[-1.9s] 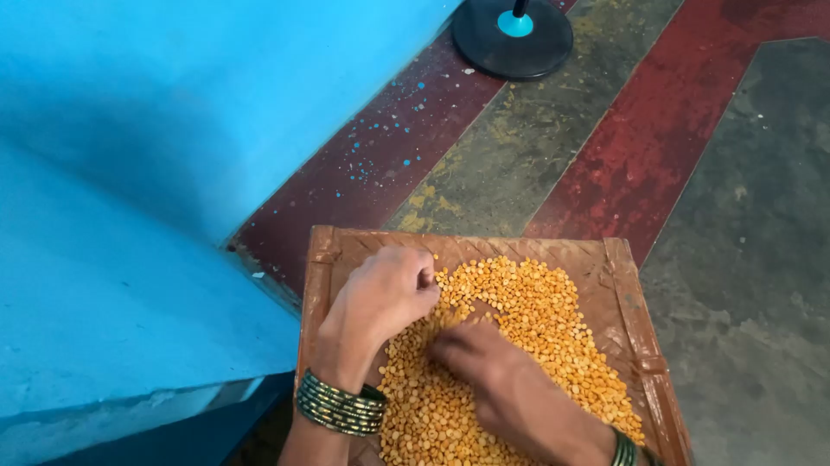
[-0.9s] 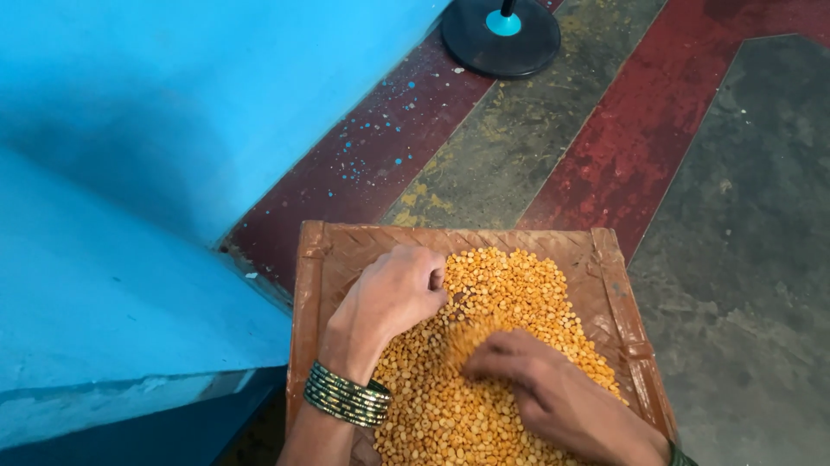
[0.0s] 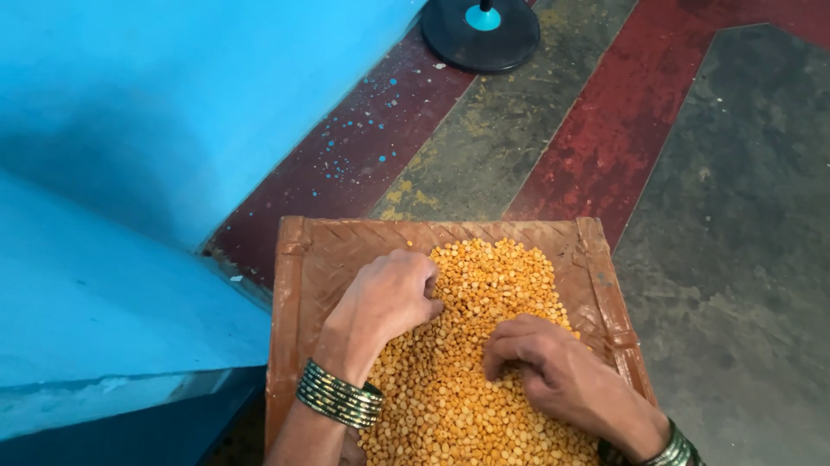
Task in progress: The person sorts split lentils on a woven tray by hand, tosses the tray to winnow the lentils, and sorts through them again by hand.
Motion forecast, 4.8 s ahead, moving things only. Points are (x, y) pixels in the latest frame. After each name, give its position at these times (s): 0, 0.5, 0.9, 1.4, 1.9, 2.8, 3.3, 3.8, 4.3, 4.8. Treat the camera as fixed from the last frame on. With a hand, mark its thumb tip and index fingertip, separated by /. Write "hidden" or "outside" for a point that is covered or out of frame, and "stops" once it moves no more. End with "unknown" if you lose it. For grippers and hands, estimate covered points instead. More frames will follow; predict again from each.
left hand: (436, 308)/(411, 301) (434, 308)/(414, 300) (442, 311)/(420, 303) (441, 310)/(425, 301) (436, 307)/(424, 298) (453, 297)/(460, 266) (444, 304)/(439, 288) stops
right hand: (541, 375)/(500, 372) (485, 344)/(480, 329) (489, 335)/(481, 325) (484, 347)/(469, 327) (481, 342)/(479, 332) (515, 294)/(493, 278) (509, 323)/(499, 309) (501, 342)/(490, 335) (478, 346)/(476, 332) (493, 327)/(487, 330)

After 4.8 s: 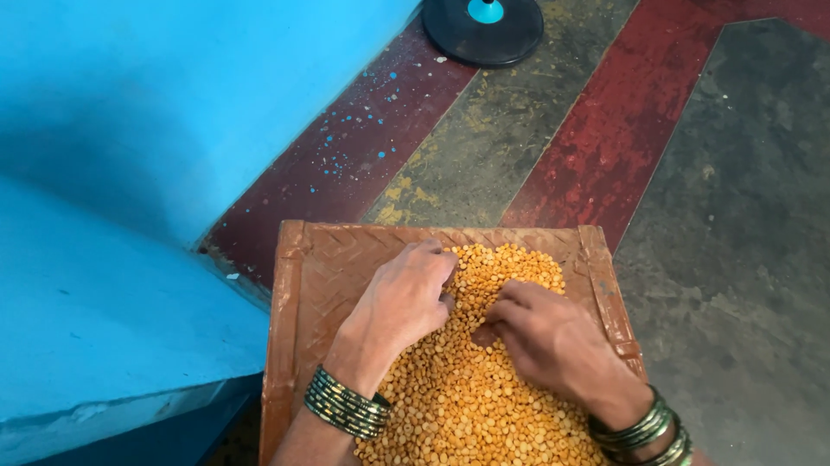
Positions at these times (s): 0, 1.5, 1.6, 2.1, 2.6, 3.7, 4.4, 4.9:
brown woven winnowing tray: (455, 375) (455, 375) (455, 375) (455, 375) (455, 375) (455, 375) (472, 370) (488, 376)
pile of yellow split lentils: (476, 370) (474, 370) (472, 370) (474, 370) (475, 370) (487, 376) (486, 367) (505, 373)
left hand: (443, 300)/(436, 286) (433, 302)/(427, 291) (432, 300)/(428, 289) (425, 296)/(421, 292) (437, 291)/(424, 290) (415, 254)/(402, 208) (365, 219)/(324, 191) (369, 244)/(332, 210)
right hand: (494, 328)/(488, 331) (513, 342)/(472, 338) (520, 317)/(477, 320) (519, 348)/(469, 334) (531, 334)/(529, 317) (552, 286)/(570, 218) (580, 274)/(601, 238) (625, 327)/(628, 294)

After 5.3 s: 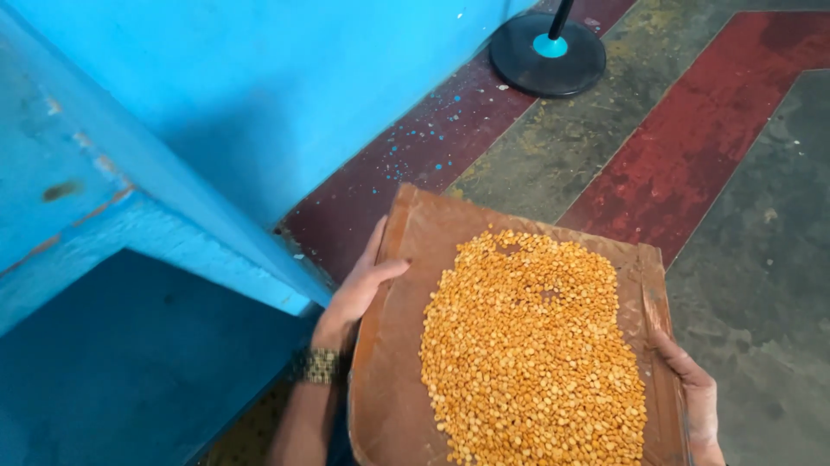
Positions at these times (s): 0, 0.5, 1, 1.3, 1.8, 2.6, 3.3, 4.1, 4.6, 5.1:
brown woven winnowing tray: (519, 352) (534, 319) (541, 324) (531, 312) (585, 246) (539, 308) (540, 325) (513, 329) (527, 319) (577, 271)
pile of yellow split lentils: (534, 352) (511, 318) (537, 327) (552, 297) (568, 276) (544, 313) (537, 342) (519, 353) (538, 329) (581, 292)
left hand: (406, 261)/(392, 214) (398, 241)/(412, 230) (419, 234)/(436, 240) (384, 227)/(405, 241) (382, 167)/(409, 179) (410, 218)/(421, 215) (407, 228)/(420, 223) (401, 227)/(419, 230) (398, 218)/(414, 216) (372, 187)/(398, 186)
right hand: (663, 344)/(634, 336) (705, 292)/(680, 286) (691, 330)/(679, 314) (759, 324)/(725, 300) (812, 271)/(757, 254) (751, 298)/(707, 283) (702, 302)/(659, 290) (665, 296)/(630, 291) (692, 293)/(660, 276) (787, 258)/(744, 234)

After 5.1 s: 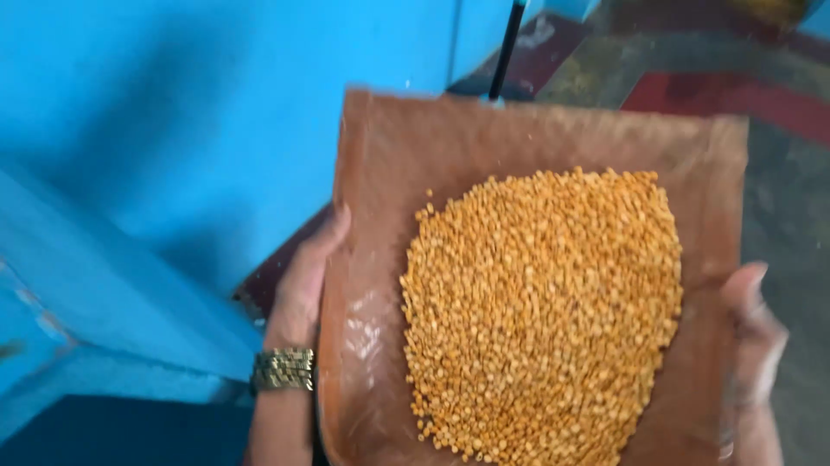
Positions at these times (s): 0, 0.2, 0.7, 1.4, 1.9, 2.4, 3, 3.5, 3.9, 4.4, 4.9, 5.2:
brown woven winnowing tray: (532, 298) (499, 351) (550, 272) (573, 213) (525, 289) (499, 342) (522, 329) (535, 302) (520, 321) (484, 351) (460, 390) (461, 382)
pile of yellow split lentils: (539, 317) (517, 360) (563, 284) (579, 219) (525, 296) (503, 354) (522, 347) (555, 296) (527, 337) (497, 362) (473, 400) (470, 395)
left hand: (340, 232)/(365, 230) (363, 274)/(373, 271) (356, 209)/(380, 222) (373, 145)/(388, 123) (378, 197)/(383, 185) (387, 248)/(401, 241) (398, 243)/(412, 234) (382, 210)/(390, 198) (377, 230)/(398, 226) (371, 264)/(384, 259) (349, 298)/(350, 295) (380, 279)/(352, 249)
right hand: (709, 274)/(674, 255) (633, 302)/(605, 293) (764, 263)/(716, 249) (738, 254)/(698, 248) (671, 261)/(650, 266) (622, 305)/(607, 307) (638, 294)/(622, 293) (709, 229)/(688, 218) (672, 272)/(660, 263) (622, 317)/(598, 312) (590, 350)/(558, 351) (577, 344)/(557, 337)

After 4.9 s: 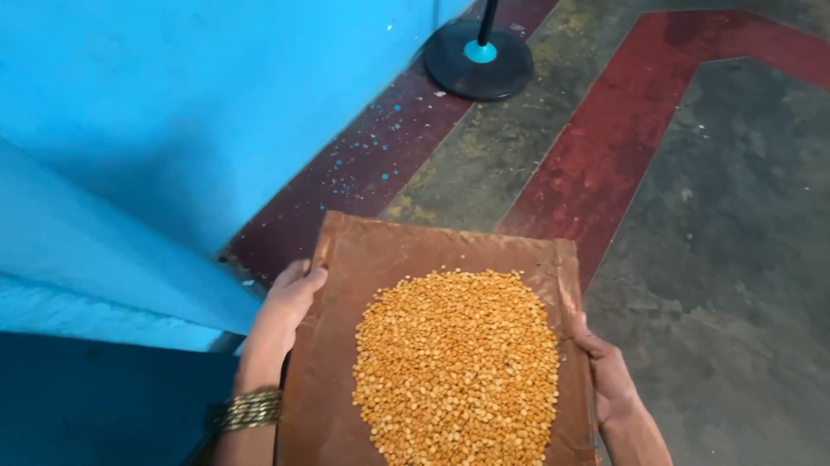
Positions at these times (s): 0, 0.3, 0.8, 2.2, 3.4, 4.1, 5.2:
brown woven winnowing tray: (444, 362) (444, 355) (443, 338) (452, 331) (453, 333) (452, 334) (439, 315)
pile of yellow split lentils: (458, 371) (454, 368) (453, 355) (456, 354) (456, 354) (456, 354) (453, 360)
left hand: (326, 272)/(328, 269) (358, 251)/(326, 220) (346, 261)/(327, 228) (349, 265)/(329, 230) (352, 266)/(331, 230) (352, 265)/(331, 228) (413, 249)/(412, 212)
right hand: (577, 319)/(544, 320) (564, 314)/(543, 306) (569, 259)/(555, 235) (496, 257)/(463, 225) (482, 240)/(441, 198) (475, 260)/(440, 258) (469, 316)/(423, 270)

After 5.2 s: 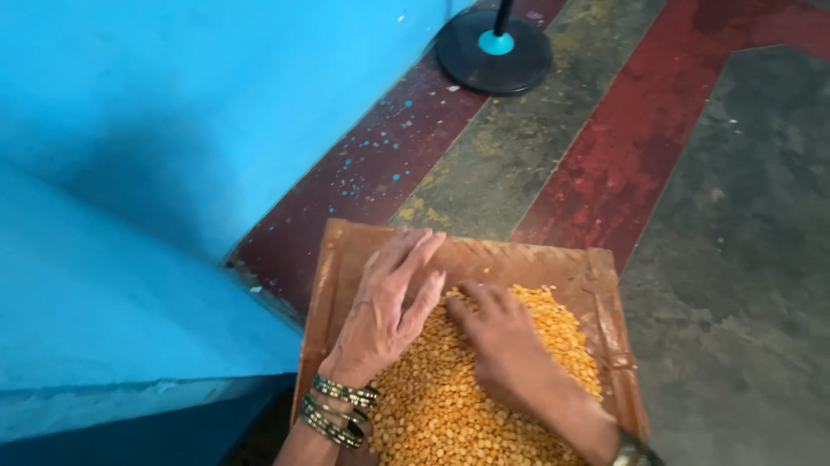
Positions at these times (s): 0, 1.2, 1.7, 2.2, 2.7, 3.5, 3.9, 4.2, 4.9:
left hand: (438, 280)/(435, 236) (412, 263)/(406, 230) (438, 293)/(436, 253) (461, 316)/(465, 274) (468, 334)/(475, 288) (457, 330)/(466, 283) stops
right hand: (497, 347)/(446, 294) (546, 358)/(509, 295) (432, 431)/(417, 395) (560, 331)/(526, 275) (569, 326)/(540, 280) (488, 438)/(470, 403) (580, 356)/(556, 311) (524, 408)/(494, 344) (537, 431)/(510, 374)

